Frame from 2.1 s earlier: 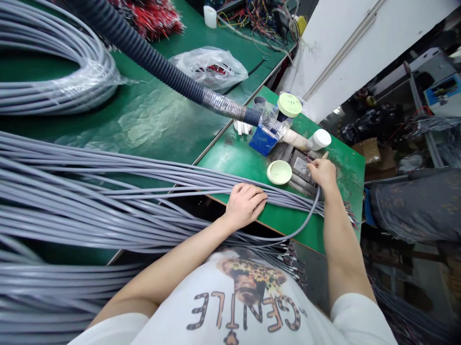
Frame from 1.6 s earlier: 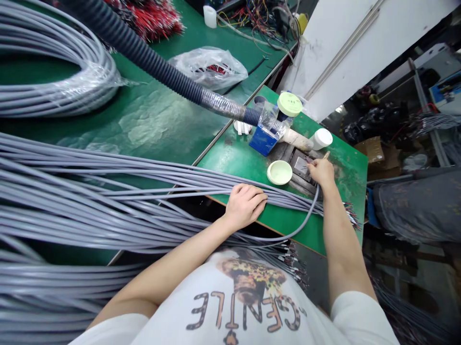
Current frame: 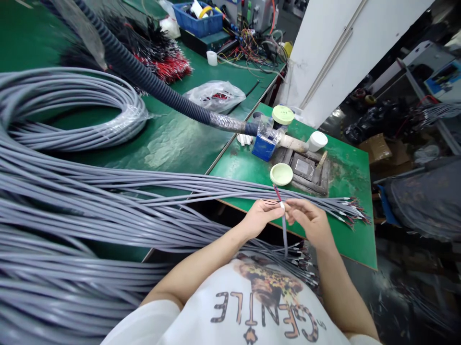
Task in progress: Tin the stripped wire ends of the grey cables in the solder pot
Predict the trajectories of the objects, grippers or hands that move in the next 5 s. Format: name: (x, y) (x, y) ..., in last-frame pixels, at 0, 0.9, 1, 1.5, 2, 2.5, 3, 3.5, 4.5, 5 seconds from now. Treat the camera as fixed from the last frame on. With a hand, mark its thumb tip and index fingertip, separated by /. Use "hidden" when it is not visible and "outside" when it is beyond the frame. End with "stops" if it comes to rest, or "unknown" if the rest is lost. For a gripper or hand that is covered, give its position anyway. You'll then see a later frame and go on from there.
grey cable with stripped wire ends: (285, 233) (279, 231) (279, 230) (284, 233) (281, 228) (321, 230) (325, 214) (316, 211) (318, 198) (340, 212)
left hand: (285, 212)/(289, 212) (277, 209)/(282, 210) (276, 208)/(281, 208) (284, 217)/(286, 217) (275, 207)/(279, 205) (276, 208)/(281, 198) (282, 227)/(285, 212) (278, 227)/(281, 207) (271, 210)/(279, 203) (274, 211)/(280, 204)
right hand: (290, 212)/(285, 202) (292, 198)/(289, 195) (292, 201)/(288, 197) (282, 194)/(282, 198) (289, 194)/(285, 194) (302, 193)/(299, 183) (299, 163)/(295, 162) (292, 161)/(289, 162) (321, 155)/(318, 155) (327, 164)/(322, 162)

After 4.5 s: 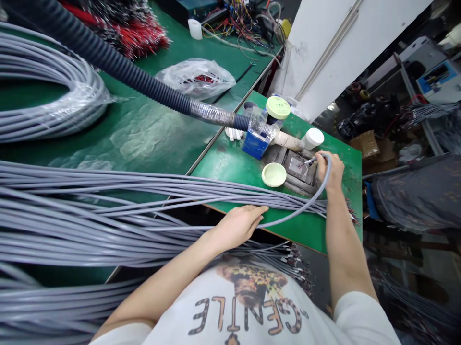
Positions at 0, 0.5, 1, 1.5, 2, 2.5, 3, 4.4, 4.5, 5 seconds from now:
grey cable with stripped wire ends: (311, 201) (335, 221) (288, 246) (286, 251) (286, 262) (293, 268) (286, 267) hidden hidden hidden
grey cable with stripped wire ends: hidden hidden hidden hidden hidden hidden hidden (307, 242) (298, 242) (292, 240)
left hand: (262, 218)/(270, 209) (265, 219)/(272, 210) (279, 227)/(284, 223) (279, 233)/(282, 231) (280, 229)/(270, 241) (289, 225)/(287, 245) (269, 200)/(266, 195) (294, 241)/(293, 233) (293, 233)/(292, 227) (291, 231)/(284, 232)
right hand: (318, 156)/(314, 155) (325, 169)/(319, 165) (292, 252)/(279, 249) (291, 257)/(279, 255) (282, 255)/(278, 253) (299, 267)/(288, 263) (306, 279)/(299, 269) (306, 251)/(298, 238) (297, 251)/(288, 240) (286, 238)/(283, 240)

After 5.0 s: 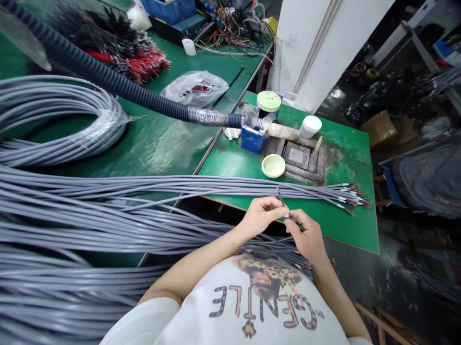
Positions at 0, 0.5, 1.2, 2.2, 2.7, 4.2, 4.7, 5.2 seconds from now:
grey cable with stripped wire ends: (292, 222) (294, 215) (289, 213) (289, 211) (296, 222) (303, 210) (313, 204) (312, 203)
left hand: (289, 212)/(284, 215) (285, 200)/(281, 199) (282, 198)/(280, 197) (281, 197)/(278, 199) (288, 203)/(283, 206) (268, 196)/(270, 198) stops
right hand: (287, 221)/(285, 224) (296, 213)/(290, 222) (290, 212)/(284, 220) (289, 211)/(284, 214) (291, 206)/(287, 199) (277, 161)/(279, 166) (303, 152)/(305, 156) (303, 152)/(304, 156)

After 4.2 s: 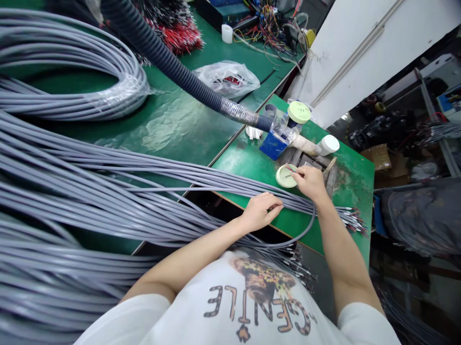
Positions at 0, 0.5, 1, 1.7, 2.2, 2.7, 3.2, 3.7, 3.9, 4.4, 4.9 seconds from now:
grey cable with stripped wire ends: (310, 227) (315, 221) (315, 221) (309, 225) (319, 224) (316, 219) (320, 226) (304, 243) (301, 245) (298, 235) (295, 237)
left hand: (282, 207)/(282, 209) (282, 206)/(282, 208) (282, 205)/(282, 208) (282, 206)/(282, 208) (282, 206)/(282, 208) (282, 206)/(282, 208) (285, 206)/(284, 207) (290, 199)/(290, 200) (280, 195)/(284, 196) (291, 207)/(297, 205) (298, 224)/(298, 220)
right hand: (294, 173)/(293, 178) (317, 169)/(317, 173) (316, 169)/(316, 173) (289, 174)/(290, 180) (315, 170)/(314, 175) (315, 170)/(315, 172) (320, 177)/(319, 186) (294, 204)/(290, 207) (291, 215)/(282, 216) (294, 213)/(290, 225) (297, 206)/(295, 211)

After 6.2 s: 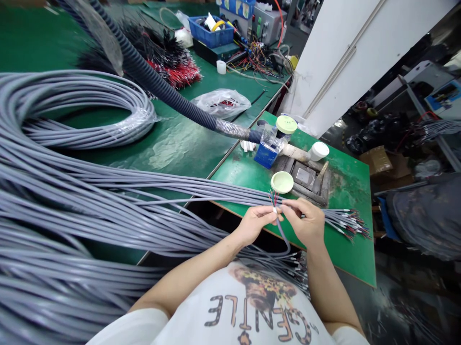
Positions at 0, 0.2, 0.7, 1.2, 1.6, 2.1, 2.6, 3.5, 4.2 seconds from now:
grey cable with stripped wire ends: (284, 237) (286, 238) (283, 232) (288, 240) (339, 238) (346, 220) (330, 219) (311, 224) (318, 208)
left hand: (278, 215)/(281, 216) (281, 218)/(283, 217) (271, 205)/(276, 203) (270, 200)/(276, 201) (278, 216)/(286, 212) (283, 238)/(290, 228) (274, 229)/(279, 218) (274, 226)/(279, 214) (276, 217)/(280, 210)
right hand: (283, 206)/(281, 206) (276, 204)/(278, 201) (289, 208)/(281, 201) (275, 221)/(268, 212) (310, 199)/(306, 190) (319, 183)/(315, 178) (309, 175)/(304, 171) (291, 172)/(287, 173) (326, 166)/(324, 166)

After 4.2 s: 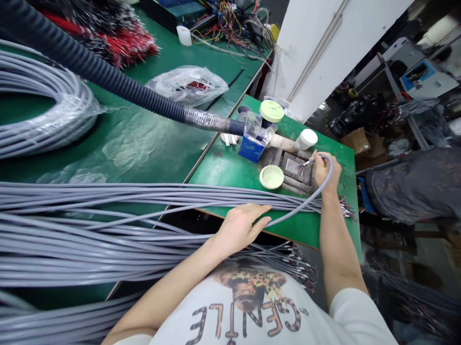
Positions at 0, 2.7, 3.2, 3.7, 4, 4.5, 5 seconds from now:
grey cable with stripped wire ends: (310, 200) hidden hidden hidden (291, 273) (285, 249) (283, 249)

